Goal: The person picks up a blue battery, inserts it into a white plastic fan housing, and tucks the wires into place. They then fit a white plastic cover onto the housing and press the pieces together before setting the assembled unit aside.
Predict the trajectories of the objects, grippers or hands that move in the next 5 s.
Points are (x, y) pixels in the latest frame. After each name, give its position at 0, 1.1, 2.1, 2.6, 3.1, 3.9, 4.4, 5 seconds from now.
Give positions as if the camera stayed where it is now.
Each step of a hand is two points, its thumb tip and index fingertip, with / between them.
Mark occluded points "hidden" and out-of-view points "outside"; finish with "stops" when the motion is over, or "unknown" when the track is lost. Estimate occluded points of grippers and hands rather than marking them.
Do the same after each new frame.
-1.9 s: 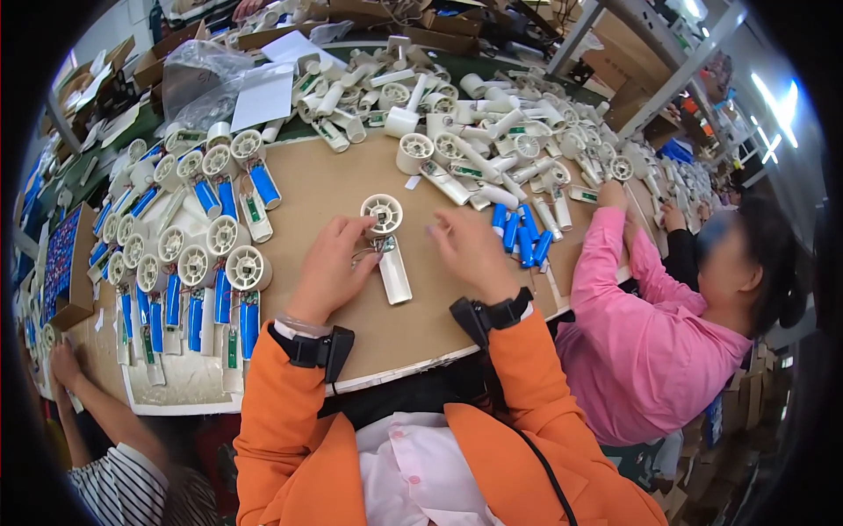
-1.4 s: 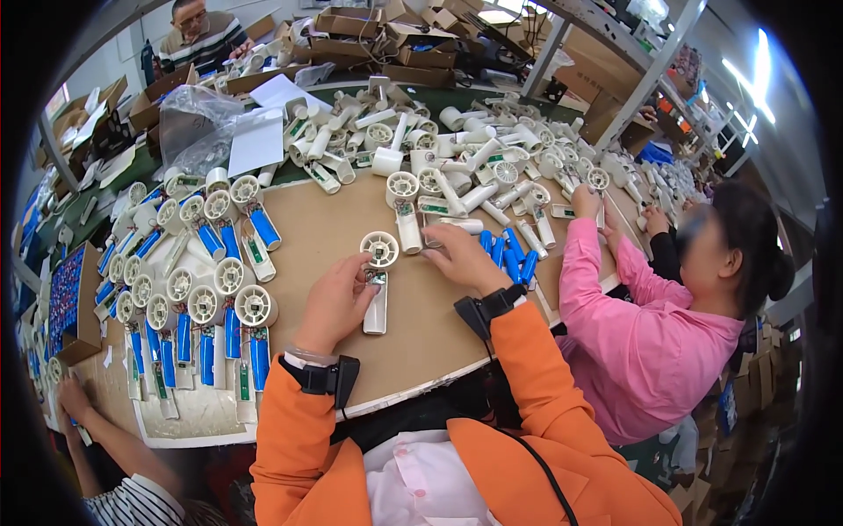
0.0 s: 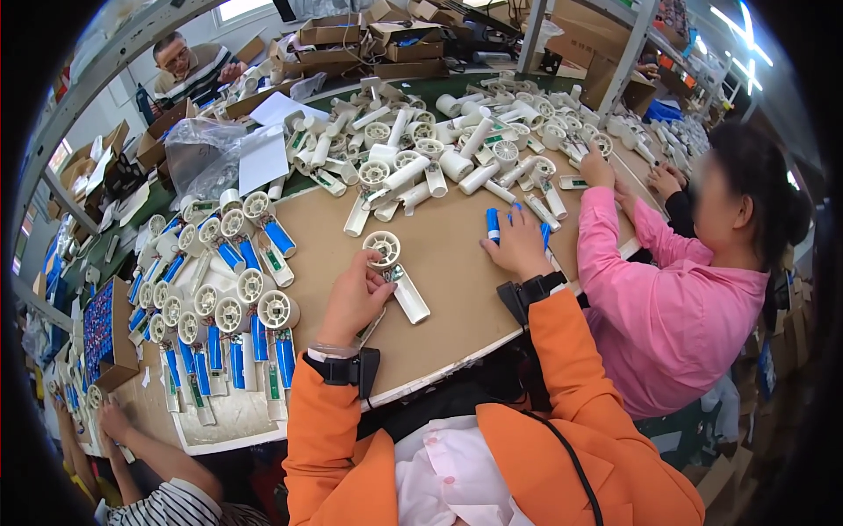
white plastic fan housing: (394, 272) (375, 281) stops
blue battery with wires: (506, 225) (377, 259) (366, 257) (367, 260) (370, 260) stops
left hand: (391, 288)/(380, 260) (361, 250)/(370, 246) (365, 255)/(368, 236) (365, 254)/(367, 235) (372, 258)/(370, 237) stops
right hand: (492, 236)/(500, 216) (374, 270)/(371, 238) (393, 268)/(387, 254) (395, 269)/(387, 261) (398, 269)/(390, 261) (398, 267)/(392, 262) (396, 271)/(393, 264) (406, 260)/(403, 256)

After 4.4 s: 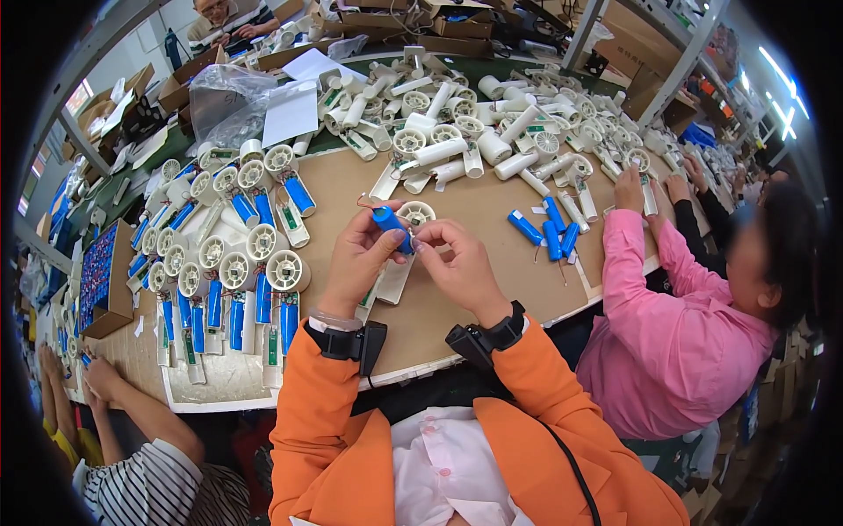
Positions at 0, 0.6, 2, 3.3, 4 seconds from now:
white plastic fan housing: (403, 252) (403, 252) (403, 252) (426, 270) (426, 271)
blue battery with wires: (394, 230) (398, 231) (407, 252) (424, 211) (451, 282)
left hand: (398, 231)/(398, 203) (402, 231)/(403, 203) (403, 239)/(401, 196) (413, 275)/(407, 216) (418, 275)/(421, 226)
right hand: (420, 245)/(417, 238) (431, 235)/(428, 231) (482, 300)/(477, 258) (428, 220)/(431, 200) (466, 308)/(467, 266)

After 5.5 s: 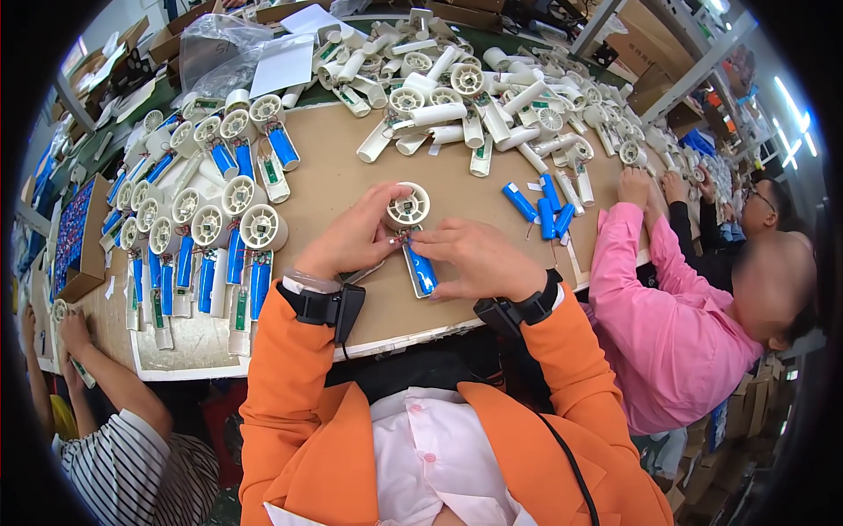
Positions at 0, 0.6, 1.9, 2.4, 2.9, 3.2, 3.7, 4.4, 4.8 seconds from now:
left hand: (396, 241)/(409, 194) (397, 246)/(409, 196) (408, 248)/(410, 194) (409, 250)/(411, 196) stops
right hand: (440, 293)/(415, 246) (438, 294)/(419, 255) (435, 254)/(432, 240) (436, 247)/(431, 227) (432, 246)/(417, 237) (432, 242)/(422, 241) (431, 243)/(430, 235) (427, 233)/(433, 229) (435, 236)/(438, 231)

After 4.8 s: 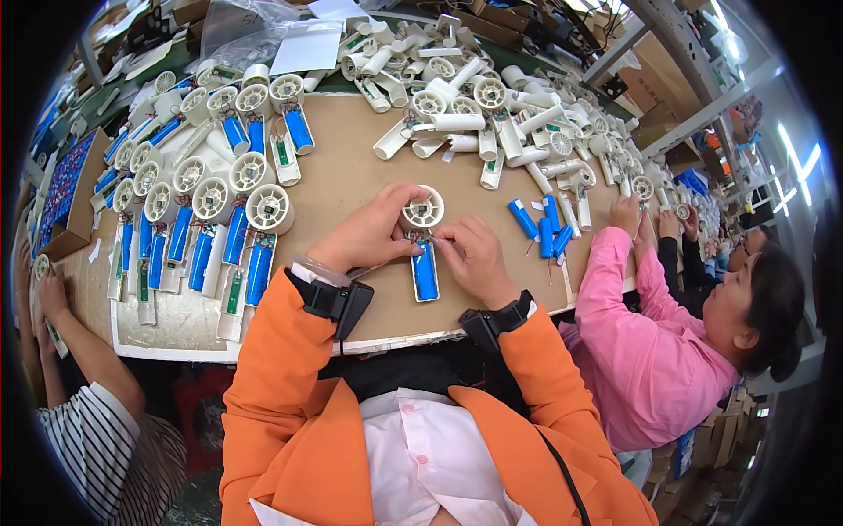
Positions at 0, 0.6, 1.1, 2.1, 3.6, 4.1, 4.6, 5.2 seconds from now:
white plastic fan housing: (423, 237) (422, 237) (423, 236) (424, 238) (370, 241) (242, 180) (106, 205) hidden
blue battery with wires: (424, 270) (424, 270) (425, 269) (425, 272) (363, 254) (228, 217) hidden hidden
white handle cover with circuit board: hidden hidden hidden hidden (299, 285) (283, 250) hidden hidden
left hand: (418, 250)/(426, 197) (418, 250)/(426, 197) (419, 250)/(425, 196) (420, 253)/(427, 199) (366, 267)/(360, 211) (252, 217)/(222, 159) (114, 206)/(95, 198) (147, 181)/(126, 148)
right hand: (440, 241)/(443, 236) (437, 237)/(442, 235) (437, 236)/(441, 235) (442, 244)/(438, 241) (467, 165)/(460, 162) (451, 172)/(445, 169) (447, 187)/(442, 186) (440, 183)/(443, 174)

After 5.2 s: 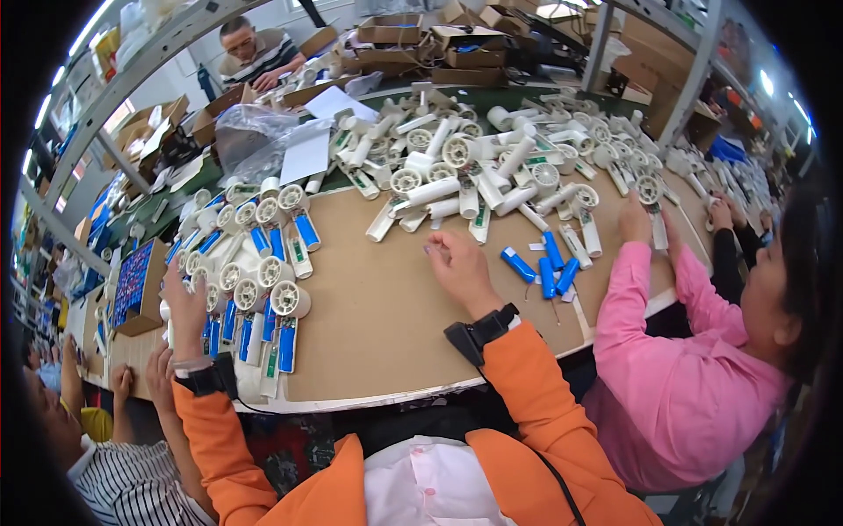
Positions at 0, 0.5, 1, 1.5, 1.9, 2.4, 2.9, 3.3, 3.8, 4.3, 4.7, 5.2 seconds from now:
white plastic fan housing: (394, 203) (394, 203) (384, 203) (383, 261) (383, 261) (380, 272) (389, 262) (398, 258) (391, 285) (395, 284) (389, 288) (389, 297)
white handle cover with circuit board: hidden hidden hidden (414, 249) (426, 270) (394, 329) (359, 301) (369, 291) (345, 337) stops
blue battery with wires: (519, 266) (519, 266) (519, 266) (519, 266) (519, 266) (519, 266) (519, 266) (519, 266) (519, 266) (519, 266) (497, 270) (461, 277)
left hand: (199, 281)/(177, 257) (383, 257)/(372, 226) (378, 251)/(366, 228) (401, 262)/(378, 235) (400, 263)/(378, 239) (412, 281)/(397, 250) (412, 271)/(410, 252) (415, 287)/(412, 254) (381, 271)/(375, 227) (405, 303)/(399, 239) (401, 298)/(389, 234) (355, 244)/(360, 228)
right hand: (430, 250)/(432, 241) (431, 254)/(436, 230) (423, 211)/(408, 188) (456, 241)/(446, 237) (479, 260)/(469, 250) (435, 308)/(438, 278) (426, 286)/(424, 259) (436, 281)/(440, 265) (428, 306)/(428, 292) (425, 302)/(422, 278) (494, 260)/(497, 249) (466, 288)/(464, 265)

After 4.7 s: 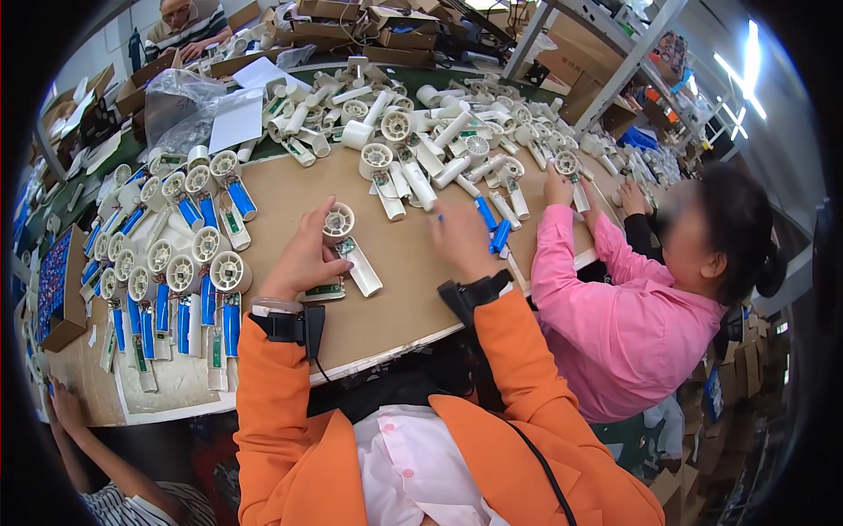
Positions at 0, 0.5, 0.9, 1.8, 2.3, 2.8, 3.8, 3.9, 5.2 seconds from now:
white plastic fan housing: (348, 247) (364, 250) stops
blue battery with wires: (442, 230) (418, 235) (384, 277) (387, 277) (376, 279) (372, 281) (366, 278) (366, 278) (409, 323)
left hand: (345, 265)/(331, 199) (305, 206)/(305, 192) (329, 239)/(367, 240) (382, 264)/(374, 254) (373, 266)/(367, 259) (372, 268)/(364, 258) (364, 269)/(359, 245) (363, 269)/(358, 244) (381, 297)/(380, 251)
right hand: (434, 224)/(435, 214) (414, 248)/(412, 226) (384, 284)/(382, 264) (393, 297)/(391, 274) (388, 290)/(377, 279) (388, 291)/(381, 283) (397, 278)/(398, 271) (396, 281)/(395, 274) (405, 348)/(392, 269)

